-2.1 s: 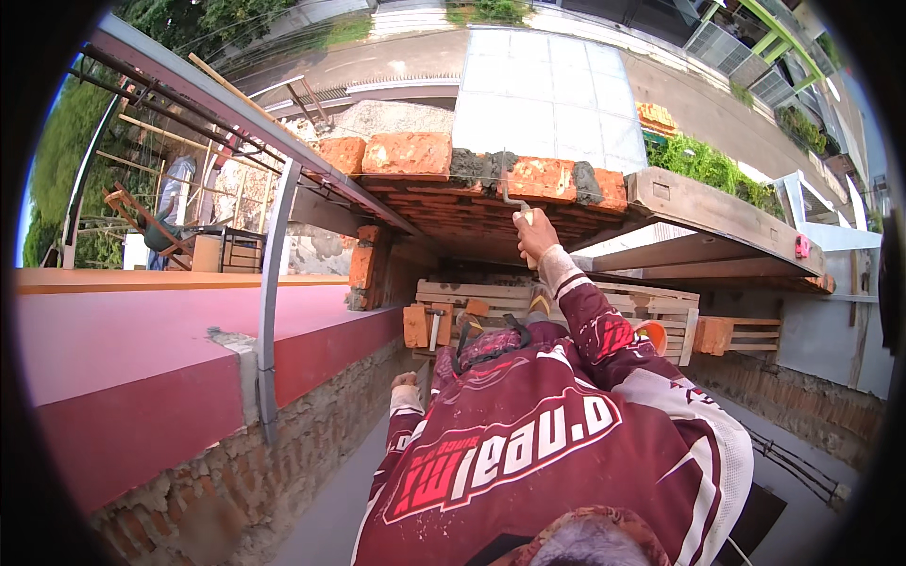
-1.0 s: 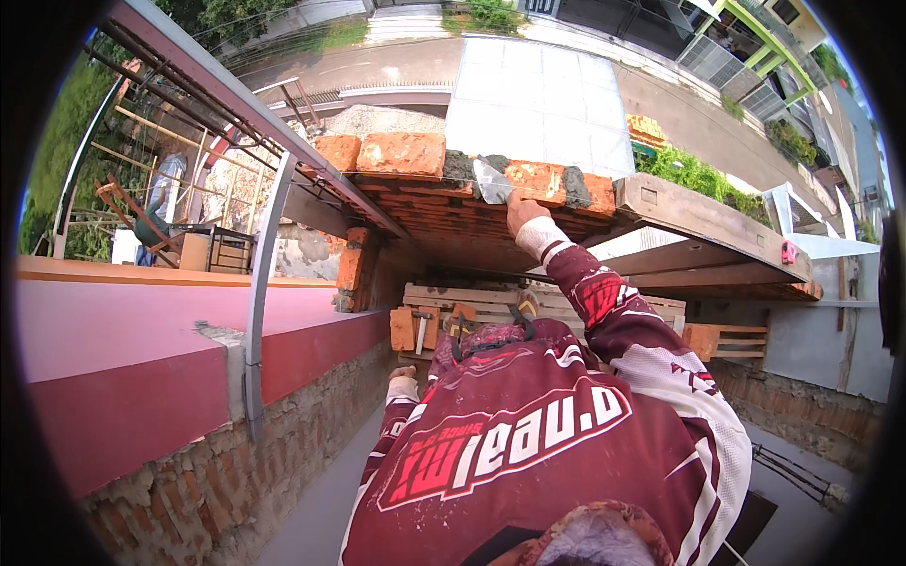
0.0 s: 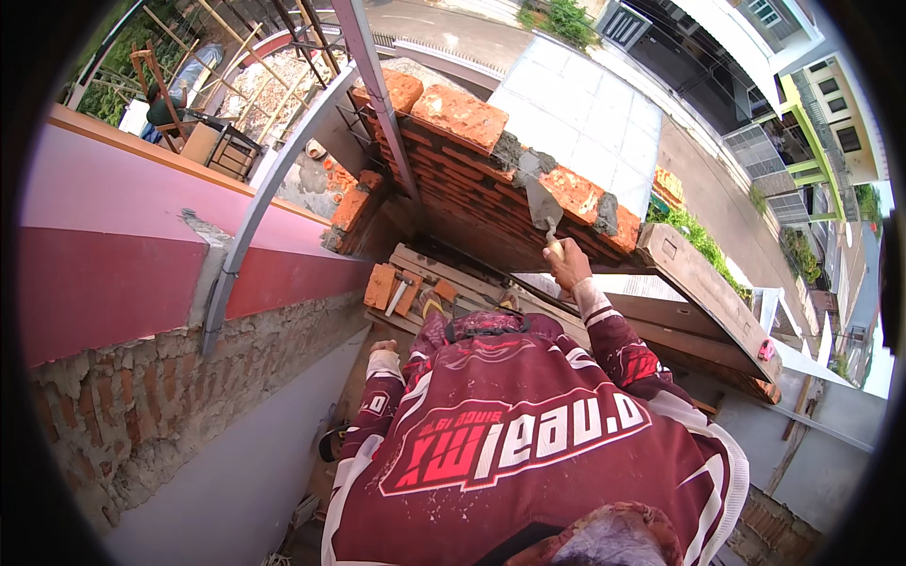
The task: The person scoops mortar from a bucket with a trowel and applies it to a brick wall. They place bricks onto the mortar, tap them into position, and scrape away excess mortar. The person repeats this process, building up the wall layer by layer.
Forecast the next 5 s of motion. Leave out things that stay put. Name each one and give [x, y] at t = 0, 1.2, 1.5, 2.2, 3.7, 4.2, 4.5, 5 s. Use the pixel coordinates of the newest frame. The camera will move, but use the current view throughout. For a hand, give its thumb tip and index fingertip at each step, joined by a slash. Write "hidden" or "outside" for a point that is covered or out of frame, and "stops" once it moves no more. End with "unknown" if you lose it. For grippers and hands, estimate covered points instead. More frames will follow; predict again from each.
metal trowel with wooden handle: [546, 215] [507, 179] [537, 183] [519, 176] [428, 104] [456, 68] [445, 97] [426, 81]
left hand: [396, 339]/[392, 341] [380, 339]/[381, 340] [384, 338]/[385, 338] [388, 342]/[387, 343] [380, 349]/[380, 351] [356, 323]/[355, 326] [369, 338]/[368, 341] [364, 327]/[364, 329]
right hand: [544, 249]/[556, 247] [511, 197]/[509, 206] [521, 210]/[534, 207] [501, 194]/[507, 190] [408, 124]/[418, 122] [461, 109]/[472, 98] [471, 126]/[473, 116] [454, 89]/[465, 89]

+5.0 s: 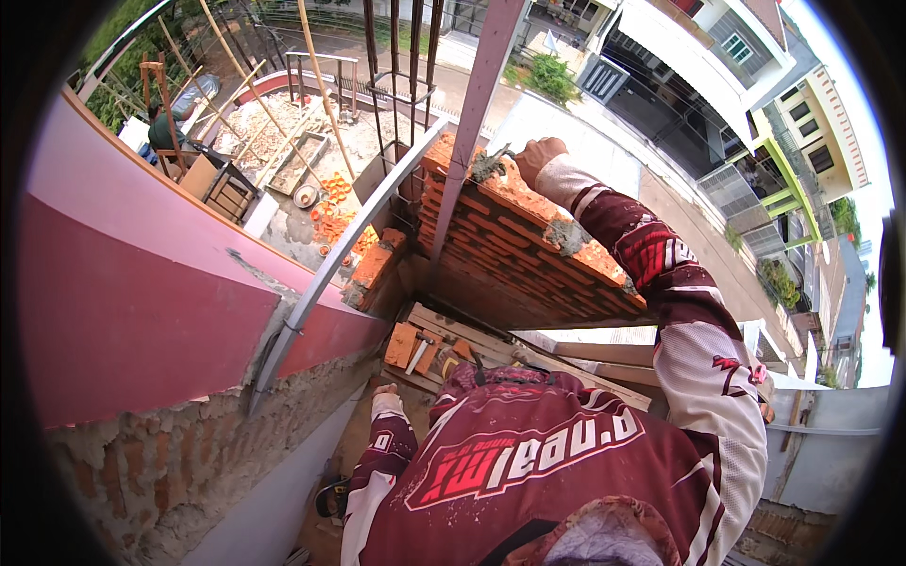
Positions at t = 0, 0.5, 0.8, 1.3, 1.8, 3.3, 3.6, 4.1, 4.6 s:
metal trowel with wooden handle: [501, 154] [496, 158] [509, 154] [511, 193] [505, 169] [510, 175] [526, 182] [495, 181] [492, 177]
right hand: [528, 166]/[535, 167] [525, 169]/[530, 167] [540, 172]/[546, 172] [523, 237]/[531, 215] [512, 216]/[523, 192] [523, 219]/[531, 204] [533, 209]/[523, 211] [511, 190]/[506, 202] [512, 189]/[520, 196]

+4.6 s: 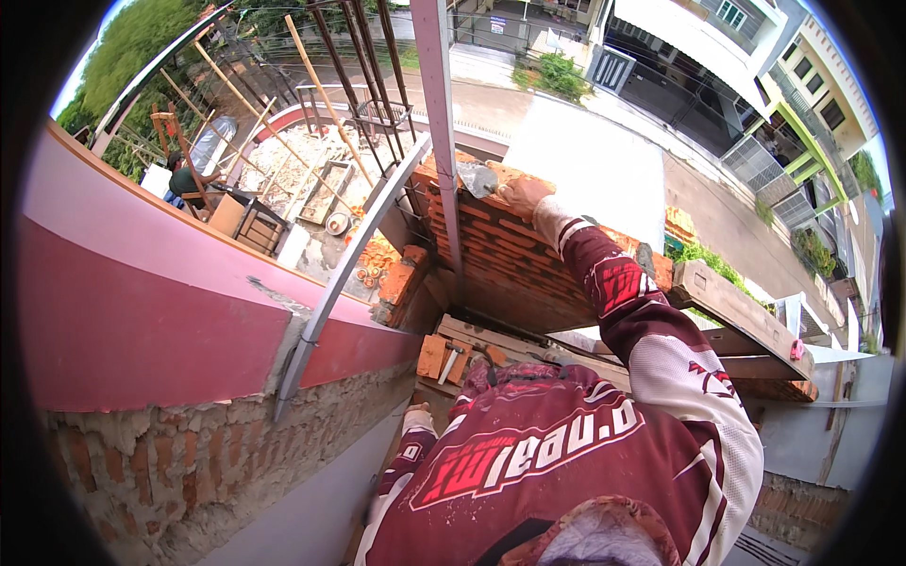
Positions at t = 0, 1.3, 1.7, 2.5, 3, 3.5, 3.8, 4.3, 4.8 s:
metal trowel with wooden handle: [483, 183] [456, 243] [454, 235] [560, 337] [602, 392] [606, 427] [643, 399] [660, 410] [654, 417]
left hand: [424, 400]/[425, 402] [430, 396]/[429, 398] [445, 440]/[442, 443] [425, 397]/[422, 402] [477, 301]/[474, 299] [514, 209]/[502, 227] [507, 203]/[495, 214] [486, 202]/[477, 214] [488, 201]/[481, 216]
right hand: [503, 191]/[514, 197] [462, 270]/[469, 256] [448, 264]/[456, 242] [577, 361]/[580, 356] [589, 414]/[598, 412] [597, 443]/[604, 441] [632, 418]/[638, 413] [652, 428]/[655, 425] [645, 437]/[649, 434]

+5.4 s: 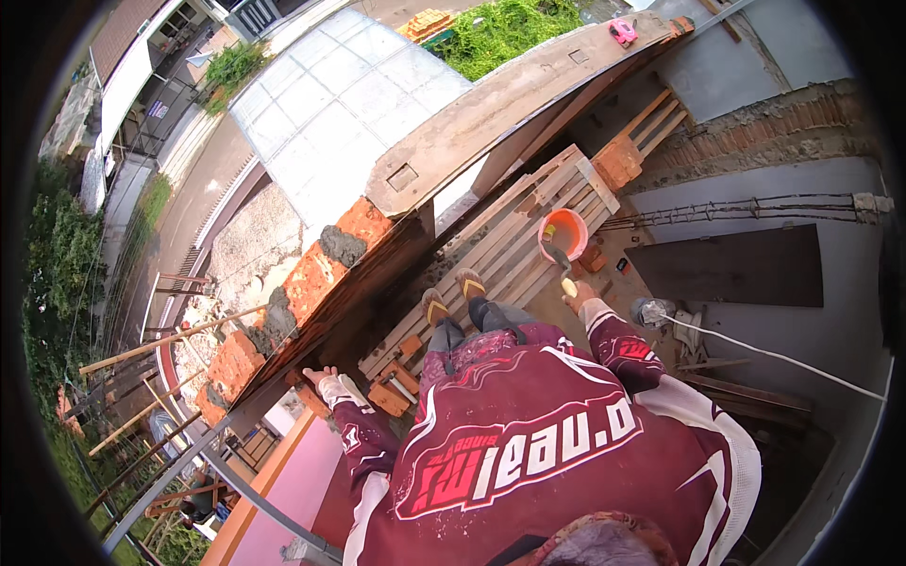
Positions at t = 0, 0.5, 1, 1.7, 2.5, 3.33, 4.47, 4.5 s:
metal trowel with wooden handle: [561, 265] [562, 330] [533, 379] [576, 313] [575, 232] [546, 240] hidden hidden
orange plastic basin: [563, 235] [563, 235] [563, 235] [563, 235] [563, 235] [563, 235] [581, 215] [584, 213]
left hand: [299, 368]/[314, 373] [393, 327]/[392, 330] [401, 298]/[396, 299] [471, 276]/[462, 267] [567, 250]/[559, 247] [542, 243]/[528, 232] [590, 197]/[582, 199] [592, 195]/[583, 197]
right hand: [562, 299]/[573, 291] [552, 354]/[564, 357] [516, 400]/[529, 402] [562, 323]/[561, 330] [533, 338]/[529, 337] [489, 379]/[476, 385] [488, 364]/[479, 368] [487, 364]/[477, 368]

